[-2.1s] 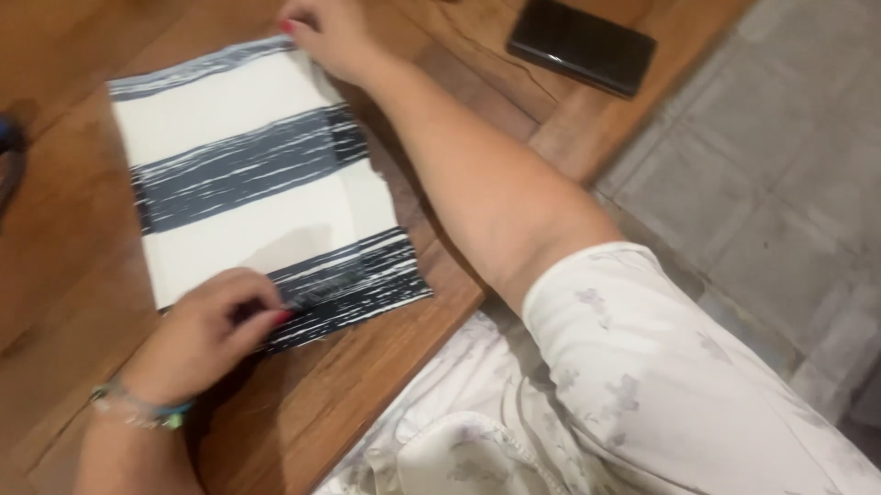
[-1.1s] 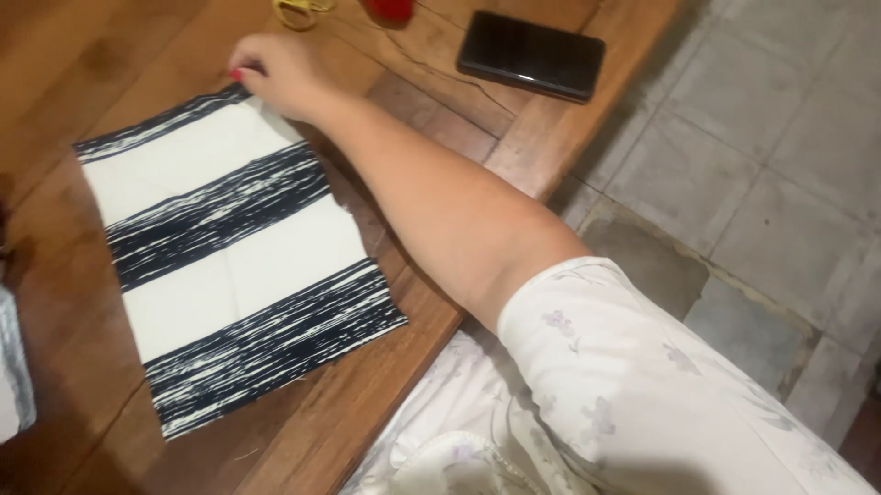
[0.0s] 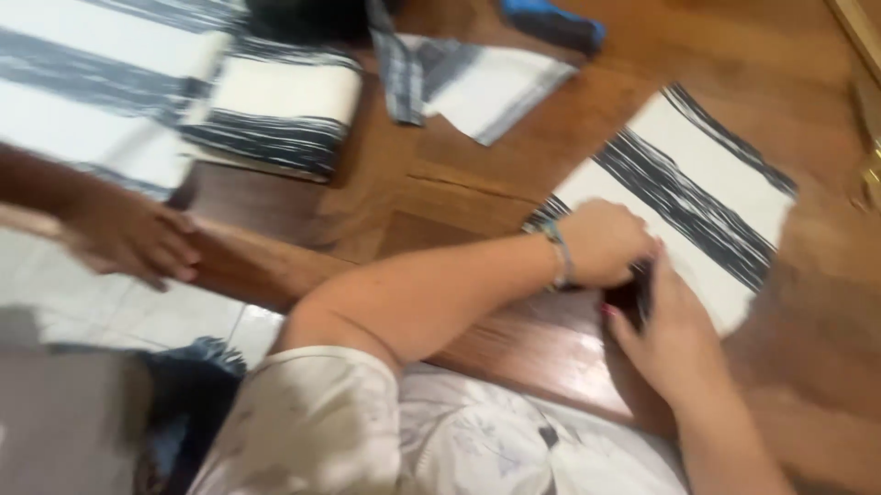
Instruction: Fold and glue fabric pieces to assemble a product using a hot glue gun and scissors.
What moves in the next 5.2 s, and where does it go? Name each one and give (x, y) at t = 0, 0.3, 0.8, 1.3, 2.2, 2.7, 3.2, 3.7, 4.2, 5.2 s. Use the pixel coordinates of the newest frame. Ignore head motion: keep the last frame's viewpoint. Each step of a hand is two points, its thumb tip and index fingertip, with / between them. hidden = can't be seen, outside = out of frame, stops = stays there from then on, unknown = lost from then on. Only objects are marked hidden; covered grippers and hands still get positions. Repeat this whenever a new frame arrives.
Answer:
rectangular navy and white striped fabric: (681, 206) (678, 205) (653, 232) (624, 292) (617, 265) (633, 271) (626, 273) (623, 277) (613, 273) (628, 276)
left hand: (628, 265)/(637, 257) (603, 223)/(607, 228) (534, 256)/(556, 257) (541, 252)/(552, 232) (538, 207)/(525, 204) (542, 198)/(522, 208) (542, 200)/(516, 209) (546, 199)/(518, 201) (670, 301)/(701, 265) (665, 317)/(697, 266)
right hand: (615, 313)/(666, 237) (686, 334)/(682, 284) (719, 356)/(705, 342) (736, 303)/(764, 254) (724, 301)/(709, 287) (731, 262)/(748, 249) (719, 267)/(749, 237) (718, 273)/(746, 238) (715, 274)/(744, 240) (669, 406)/(677, 362)

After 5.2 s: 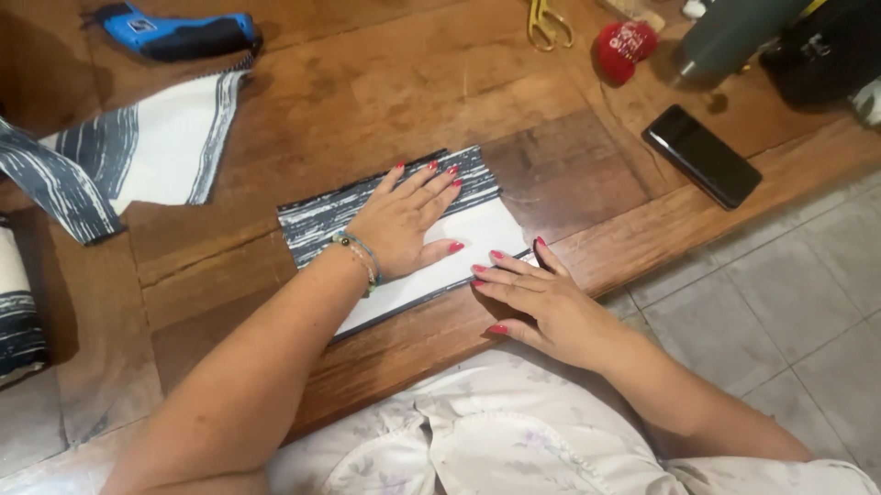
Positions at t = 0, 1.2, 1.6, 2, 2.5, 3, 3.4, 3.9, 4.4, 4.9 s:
rectangular navy and white striped fabric: (402, 241) (379, 233) (372, 231) stops
gold-handled scissors: (546, 21) (564, 142) (598, 220) (593, 240) (581, 224) (551, 217) (541, 205) (541, 203) (530, 200) (517, 195)
left hand: (457, 248)/(456, 187) (439, 206)/(395, 153) (452, 224)/(393, 155) (455, 226)/(393, 155) (454, 227)/(390, 154) stops
right hand: (491, 328)/(477, 287) (599, 194)/(593, 158) (641, 287)/(625, 231) (622, 280)/(608, 271) (622, 257)/(607, 257) (587, 248)/(570, 237) (569, 239)/(567, 215) (572, 243)/(570, 236) (553, 235)/(554, 225) (541, 235)/(548, 224)

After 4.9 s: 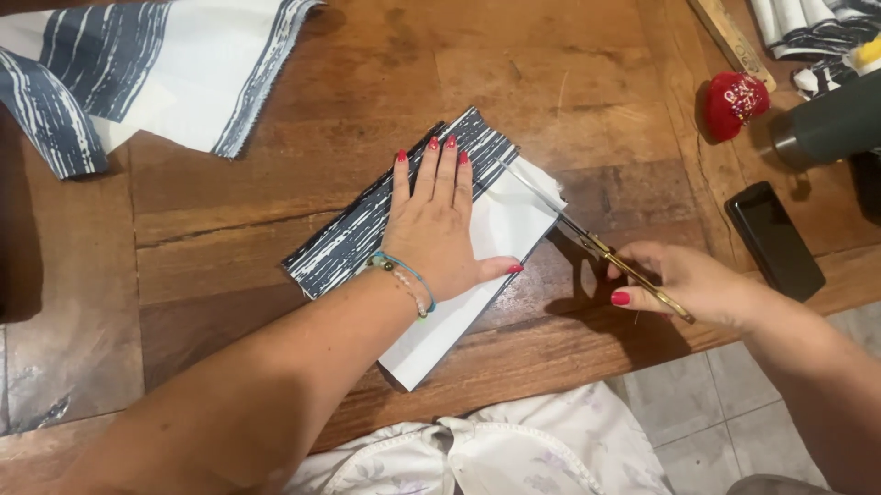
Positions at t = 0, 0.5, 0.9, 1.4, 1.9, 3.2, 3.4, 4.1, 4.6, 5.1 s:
gold-handled scissors: (596, 245) (591, 239) (591, 239) (585, 232) (577, 222) (552, 197) (549, 193) (537, 186) (528, 182) (522, 177)
right hand: (615, 299)/(611, 279) (606, 293)/(604, 271) (607, 294)/(614, 289) (598, 286)/(613, 287) (583, 274)/(601, 272) (562, 253)/(577, 248) (555, 246)/(557, 232) (545, 240)/(552, 228) (534, 239)/(540, 220) (525, 233)/(538, 215)

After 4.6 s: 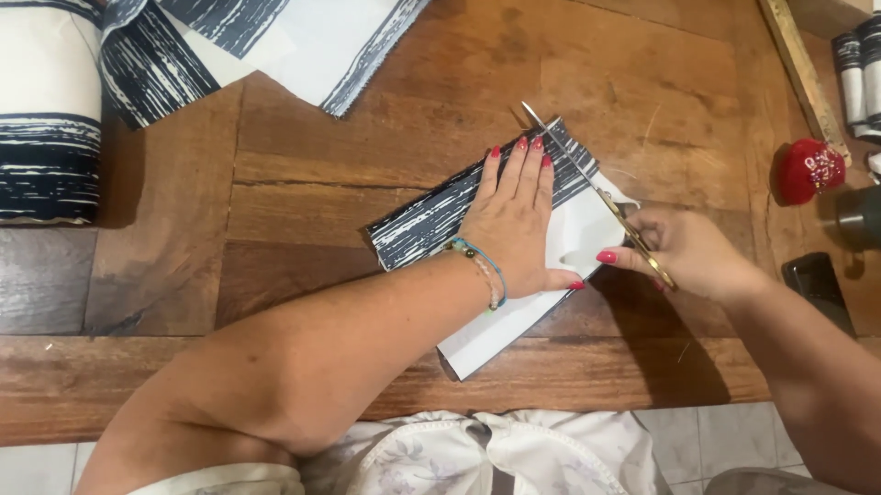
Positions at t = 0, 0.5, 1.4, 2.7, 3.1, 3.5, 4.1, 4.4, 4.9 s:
gold-handled scissors: (607, 201) (602, 195) (596, 185) (699, 255) (687, 356) (681, 337) (686, 329) (702, 330) (732, 271)
left hand: (585, 285)/(548, 160) (583, 284)/(547, 161) (582, 284)/(548, 165) (587, 271)/(555, 164) (584, 279)/(603, 244) (576, 281)/(604, 253) (585, 279)/(609, 250) (586, 280)/(611, 251) (587, 289)/(616, 251)
right hand: (602, 258)/(608, 241) (595, 250)/(606, 236) (601, 244)/(615, 230) (725, 325)/(726, 275) (739, 423)/(711, 393) (723, 398)/(700, 358) (708, 401)/(730, 335) (724, 404)/(748, 340) (741, 325)/(767, 280)

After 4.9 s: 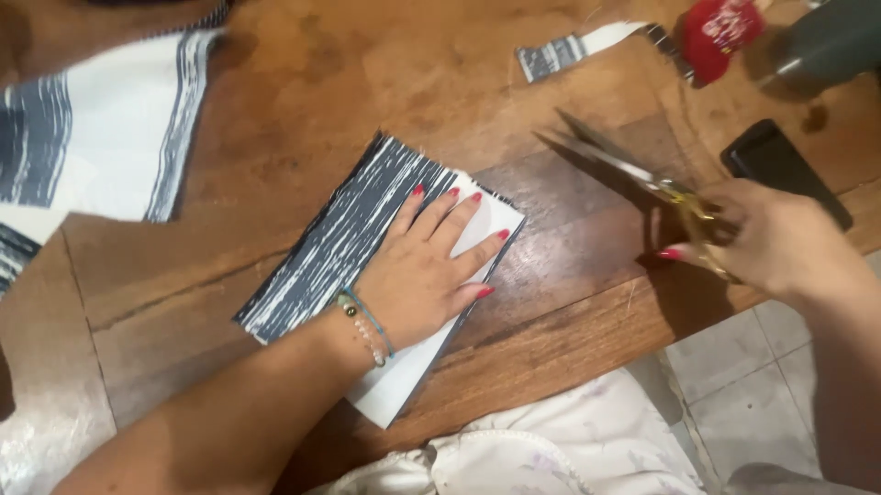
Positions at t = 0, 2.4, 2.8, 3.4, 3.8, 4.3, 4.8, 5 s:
rectangular navy and white striped fabric: (379, 275) (397, 275) (397, 275) (397, 275) (397, 275) (382, 272) stops
gold-handled scissors: (663, 190) (601, 127) stops
blue and black electric cutter: hidden hidden outside (169, 449) (580, 179) (651, 297) (619, 251) (617, 243)
left hand: (488, 288)/(505, 237) (487, 261)/(502, 219) (468, 205)/(481, 190) (489, 295)/(505, 240) (495, 285)/(493, 245) (494, 288)/(502, 235) (490, 288)/(505, 243) (490, 290)/(504, 244)

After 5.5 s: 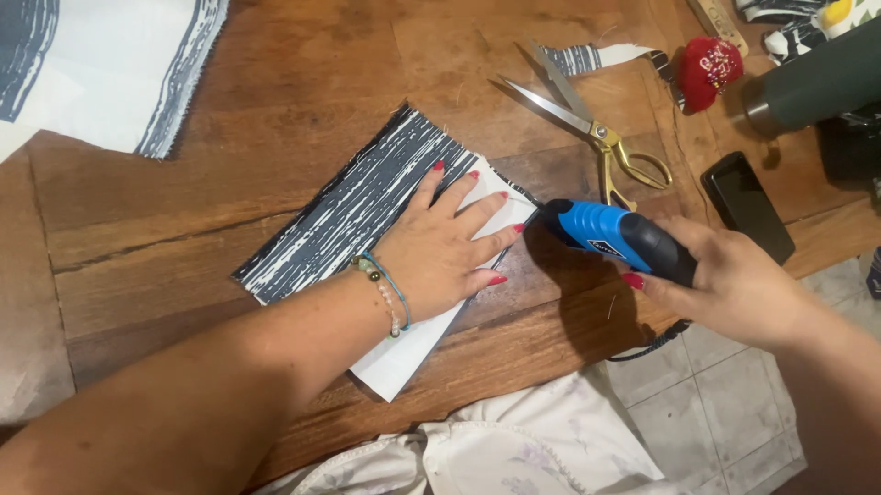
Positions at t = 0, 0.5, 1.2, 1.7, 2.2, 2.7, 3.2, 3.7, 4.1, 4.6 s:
blue and black electric cutter: (617, 238) (609, 240) (604, 237) (592, 228) (588, 221) (575, 213) (564, 201) (556, 191) (544, 182) (523, 137)
right hand: (639, 287)/(637, 262) (632, 294)/(649, 267) (623, 286)/(639, 261) (610, 279)/(629, 255) (604, 271)/(610, 223) (593, 261)/(602, 225) (584, 253)/(599, 223) (578, 245)/(593, 210) (562, 230)/(574, 188) (538, 181)/(555, 144)

